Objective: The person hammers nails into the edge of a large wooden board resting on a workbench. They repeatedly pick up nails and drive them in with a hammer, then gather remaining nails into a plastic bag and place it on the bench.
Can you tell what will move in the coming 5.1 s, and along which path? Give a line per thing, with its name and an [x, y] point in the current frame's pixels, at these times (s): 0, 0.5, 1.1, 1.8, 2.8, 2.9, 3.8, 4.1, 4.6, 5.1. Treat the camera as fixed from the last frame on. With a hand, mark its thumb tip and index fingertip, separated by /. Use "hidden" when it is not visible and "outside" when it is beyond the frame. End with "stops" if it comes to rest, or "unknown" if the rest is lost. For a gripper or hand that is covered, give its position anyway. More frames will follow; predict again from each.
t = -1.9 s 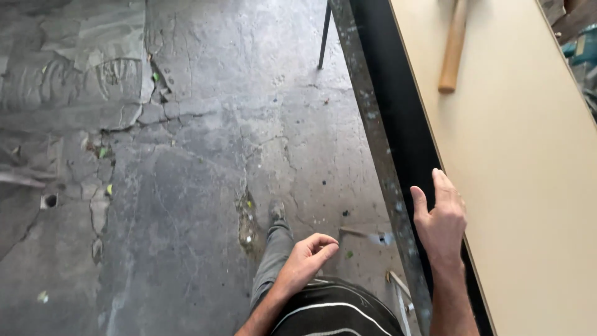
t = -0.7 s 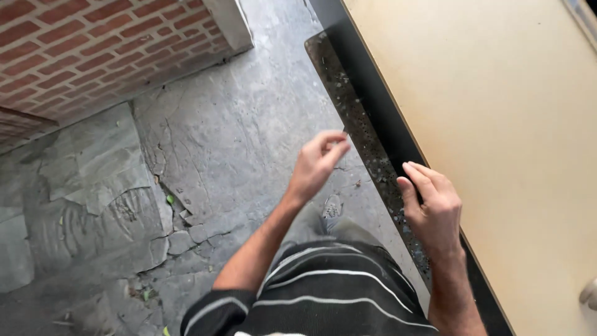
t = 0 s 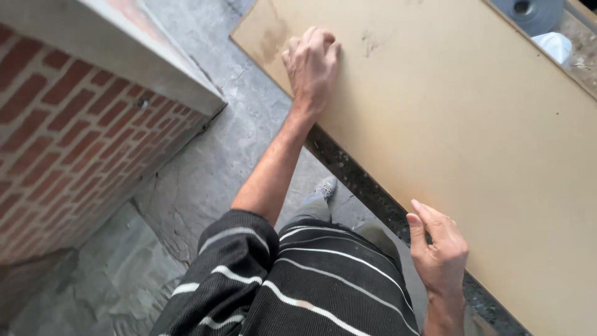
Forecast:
left hand: [339, 47]/[331, 43] [364, 57]/[363, 58] outside outside outside outside outside outside outside outside
right hand: [410, 216]/[417, 204] [425, 253]/[443, 242] outside outside outside outside outside outside outside outside

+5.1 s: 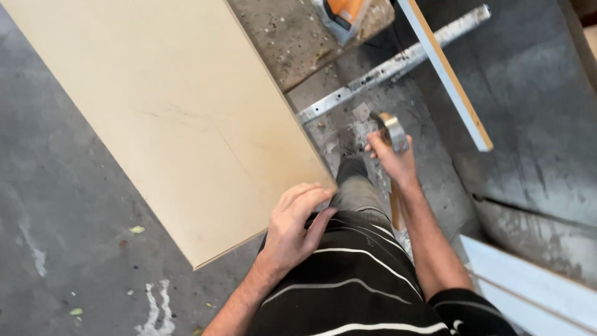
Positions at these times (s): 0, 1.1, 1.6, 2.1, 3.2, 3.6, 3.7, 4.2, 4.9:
claw hammer with wooden handle: [393, 154] [438, 50] [450, 48] [478, 70] [384, 45] [384, 45] [384, 45] hidden hidden
left hand: [333, 211]/[328, 195] [379, 183]/[374, 173] unknown
right hand: [369, 135]/[367, 140] [425, 36]/[431, 30] [437, 41]/[443, 28] [452, 69]/[463, 50] [283, 140]/[285, 102] [252, 123]/[257, 85] [243, 119]/[251, 80] [248, 123]/[261, 92] [266, 85]/[282, 70]

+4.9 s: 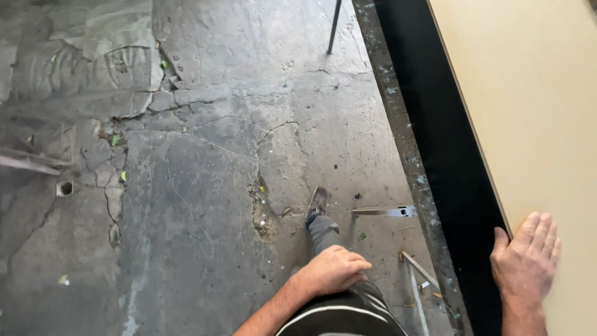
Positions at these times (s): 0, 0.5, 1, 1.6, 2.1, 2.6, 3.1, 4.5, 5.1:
long wooden board unit with black sides: [518, 121] [518, 121] [518, 121] [396, 172] [407, 195] [409, 197] [414, 195] [411, 187] [398, 198]
left hand: [365, 284]/[369, 270] [366, 224]/[375, 215] [451, 166]/[468, 159] [493, 168]/[510, 144] [514, 185]/[504, 162] [515, 177]/[501, 151] [517, 189]/[508, 164] [509, 164]/[509, 149] [500, 153]/[479, 134]
right hand: [501, 234]/[539, 227] [412, 214]/[431, 201] [359, 231]/[350, 219] [346, 225]/[336, 208] [341, 238]/[338, 220] [342, 235]/[341, 214] [338, 238]/[343, 219] [505, 213]/[526, 224] [516, 192]/[509, 206]

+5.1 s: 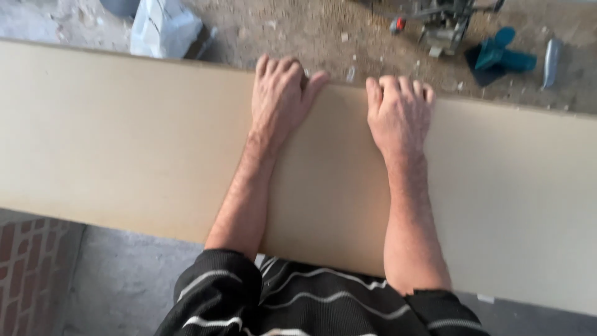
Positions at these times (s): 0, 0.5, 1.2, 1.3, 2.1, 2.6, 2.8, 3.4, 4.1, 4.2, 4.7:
long wooden board unit with black sides: [326, 175] [331, 177] [329, 167] [328, 161] [329, 117] [328, 104] [329, 107] [346, 111] [347, 125] [341, 123] [317, 124]
left hand: [325, 79]/[302, 82] [327, 83]/[306, 92] [321, 76]/[305, 85] [321, 72]/[306, 81] [325, 66]/[305, 53] [326, 68]/[309, 53] [329, 69]/[312, 54] [341, 78]/[323, 60] [349, 105]/[332, 83] [347, 111]/[329, 88] [352, 145]/[312, 93]
right hand: [371, 82]/[382, 90] [373, 90]/[387, 96] [376, 89]/[386, 91] [378, 91]/[388, 92] [384, 78]/[395, 72] [386, 80]/[399, 74] [389, 82]/[404, 76] [477, 229]/[525, 246] [450, 278]/[415, 250] [449, 281]/[414, 256] [412, 218]/[397, 205]

